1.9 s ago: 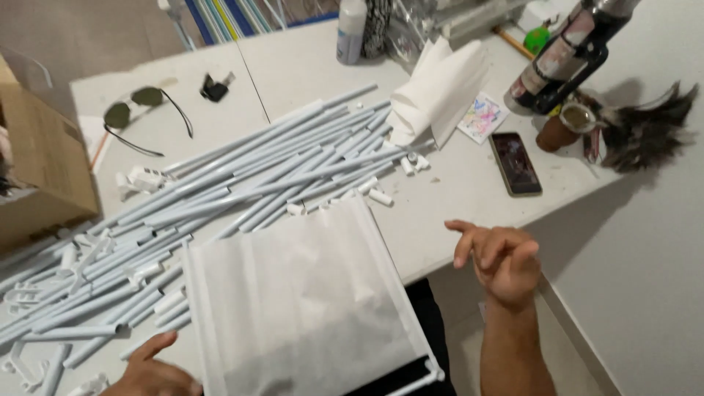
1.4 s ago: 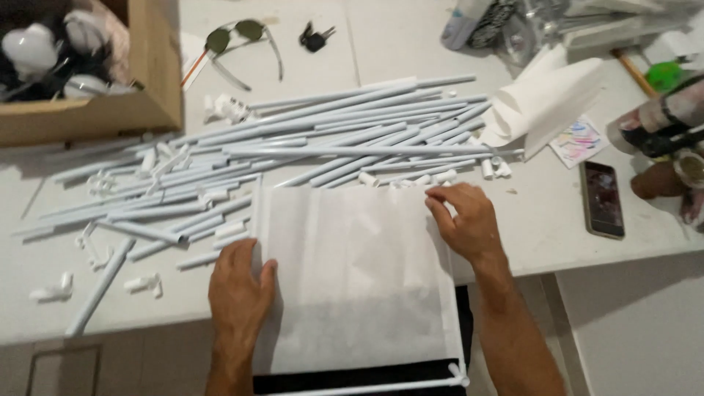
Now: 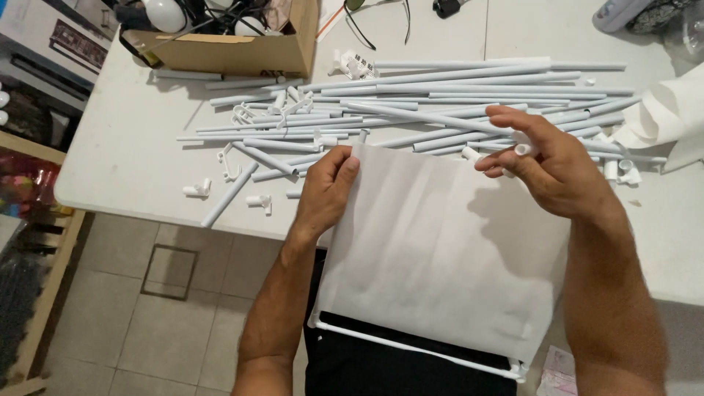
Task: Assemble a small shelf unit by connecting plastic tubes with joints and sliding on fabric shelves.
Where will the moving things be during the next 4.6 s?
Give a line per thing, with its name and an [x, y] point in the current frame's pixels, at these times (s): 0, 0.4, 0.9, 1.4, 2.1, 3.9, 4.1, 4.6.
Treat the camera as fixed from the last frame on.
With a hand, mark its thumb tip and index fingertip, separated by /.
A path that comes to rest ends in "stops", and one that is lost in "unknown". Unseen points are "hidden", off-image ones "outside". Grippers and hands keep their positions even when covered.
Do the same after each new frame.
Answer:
white fabric shelf panel with tube frame: [445, 253] [441, 256] [440, 261] [445, 269] [445, 271] [475, 246] [471, 248] [450, 251]
white plastic corner joint: [521, 144] [485, 135] [458, 129] [377, 127] [382, 135] [412, 118] [409, 118] [368, 125]
left hand: [355, 158]/[363, 164] [358, 158]/[351, 175] [357, 157]/[367, 157] [351, 155]/[363, 181] [355, 161]/[364, 186] [349, 222]/[357, 209] [265, 204]/[255, 185] [250, 180]/[248, 185]
right hand: [502, 154]/[493, 116] [470, 148]/[457, 118] [450, 155]/[426, 119] [380, 134]/[358, 128] [375, 137]/[356, 145] [579, 245]/[588, 249] [565, 239]/[579, 267] [558, 240]/[557, 244]

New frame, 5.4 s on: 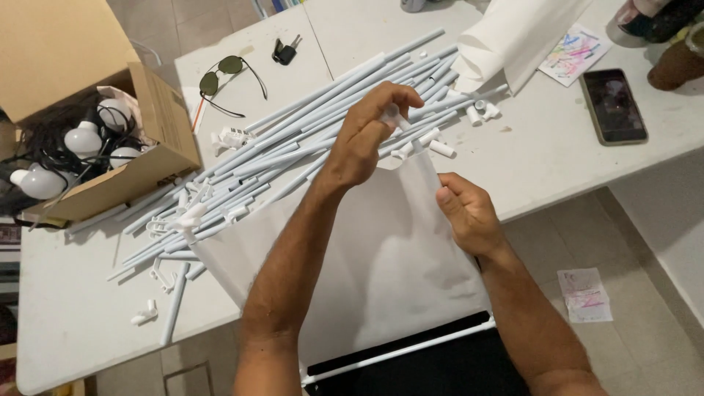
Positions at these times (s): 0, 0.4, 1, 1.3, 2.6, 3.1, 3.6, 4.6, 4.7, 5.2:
white fabric shelf panel with tube frame: [363, 270] [362, 268] [357, 270] [351, 275] [347, 247] [347, 247] [347, 247] [364, 251] stops
white plastic corner joint: [191, 218] [189, 216] [186, 218] [180, 219] [251, 176] [251, 176] [251, 176] [237, 173] stops
white plastic corner joint: [395, 117] [402, 130] [409, 144] [407, 149] [401, 138] [401, 138] [401, 138] hidden hidden hidden
pale blue plastic tube: hidden hidden hidden hidden hidden hidden [433, 111] [350, 147] [351, 148] [353, 158]
left hand: [387, 132]/[422, 101] [399, 137]/[422, 126] [416, 139]/[452, 133] [412, 136]/[452, 107] unknown
right hand: [444, 187]/[423, 190] [442, 185]/[423, 197] [437, 187]/[421, 201] [433, 190]/[416, 199] [436, 171]/[431, 164] [408, 129]/[407, 130] [414, 117]/[410, 113] [317, 155]/[310, 155] [315, 156]/[308, 157] [311, 160]/[307, 166]

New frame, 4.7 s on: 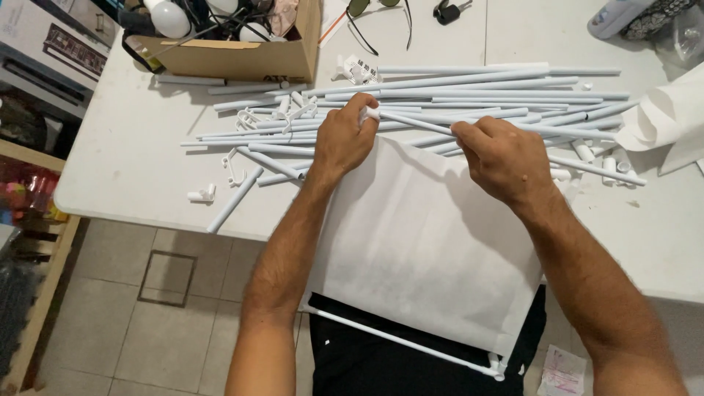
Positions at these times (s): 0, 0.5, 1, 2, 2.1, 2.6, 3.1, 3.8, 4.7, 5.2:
white fabric shelf panel with tube frame: [427, 244] [431, 242] [435, 241] [414, 245] [415, 246] [424, 251] [439, 255] [445, 260] [422, 267] [416, 270]
white plastic corner joint: [371, 113] [370, 112] [371, 112] [344, 125] [352, 125] [356, 125] [404, 136] [423, 138] [366, 135] [357, 140]
white plastic corner joint: hidden hidden hidden [548, 161] [523, 158] [550, 169] [557, 180] [588, 193] [611, 194] [611, 197]
pale blue plastic tube: [508, 147] [516, 160] [512, 155] [465, 155] [467, 156] [478, 154] [497, 149] [513, 162] [489, 162] [484, 167]
left hand: [365, 121]/[374, 107] [360, 120]/[367, 103] [357, 121]/[365, 103] [344, 132]/[349, 117] [347, 132]/[349, 119] [557, 173]/[538, 165] [543, 158]/[522, 156] [555, 175]/[534, 174] [552, 174]/[544, 180] [552, 175]/[547, 187]
right hand: [463, 135]/[455, 133] [467, 139]/[459, 143] [447, 127]/[458, 141] [611, 158]/[579, 138] [561, 176]/[548, 144] [551, 180]/[551, 168] [598, 177]/[587, 177] [654, 188]/[643, 185] [626, 190]/[642, 186] [606, 194]/[631, 188]

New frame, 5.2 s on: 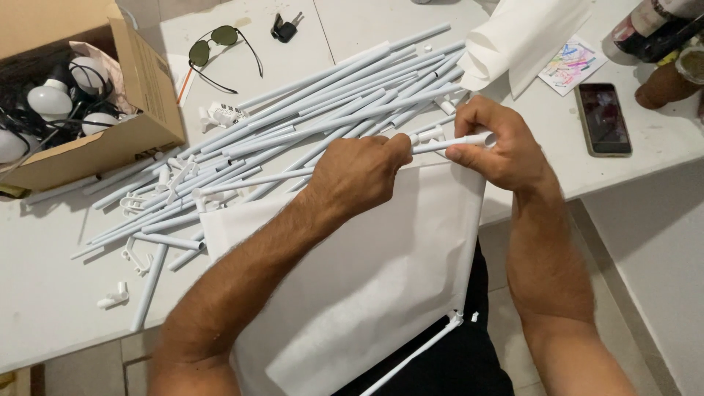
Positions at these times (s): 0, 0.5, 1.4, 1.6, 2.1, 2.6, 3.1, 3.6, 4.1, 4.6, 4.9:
white fabric shelf panel with tube frame: [352, 275] [347, 277] [326, 283] [335, 258] [352, 194] [352, 184] [332, 169] [305, 172] [322, 159] [336, 142] [314, 101]
white plastic corner joint: [202, 196] [187, 195] [127, 174] [161, 139] [204, 88] [186, 83] [111, 90] [49, 63] [81, 56] [102, 23] outside
white plastic corner joint: [480, 140] [485, 150] [492, 173] [525, 142] [520, 69] [512, 49] outside outside outside outside hidden
pale blue plastic tube: [336, 168] [333, 173] [309, 170] [343, 137] [364, 76] [355, 62] [296, 15] [243, 10] outside outside outside
left hand: [393, 152]/[395, 163] [403, 158]/[403, 168] [404, 163]/[393, 170] [349, 153]/[343, 119] [228, 228]/[239, 245] [209, 215]/[227, 220] [185, 223]/[204, 242] [169, 218]/[183, 233] [170, 201]/[184, 224] [181, 209]/[203, 204] [184, 246]/[205, 253]
right hand: [443, 150]/[459, 136] [468, 152]/[465, 144] [500, 139]/[489, 162] [540, 109]/[539, 119] [550, 57]/[529, 52] [475, 182]/[464, 206] [474, 138]/[477, 175] [454, 124]/[462, 161] [463, 120]/[469, 160] [481, 115]/[482, 155] [476, 121]/[461, 98]

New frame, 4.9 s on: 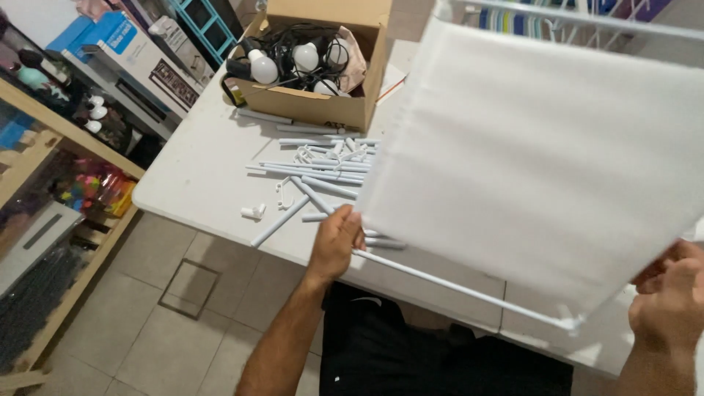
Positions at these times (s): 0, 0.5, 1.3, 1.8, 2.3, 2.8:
white fabric shelf panel with tube frame: [533, 165] [278, 21] [332, 32] stops
left hand: [356, 211]/[362, 225] [233, 86]/[246, 96] [251, 110]/[258, 104] [250, 132]/[197, 87] [393, 276]/[364, 236] [290, 270]/[233, 213]
right hand: [675, 268]/[665, 237] [552, 278]/[552, 273] [529, 285]/[535, 279] [525, 288]/[531, 278] [522, 288]/[529, 278] [526, 296]/[533, 289]

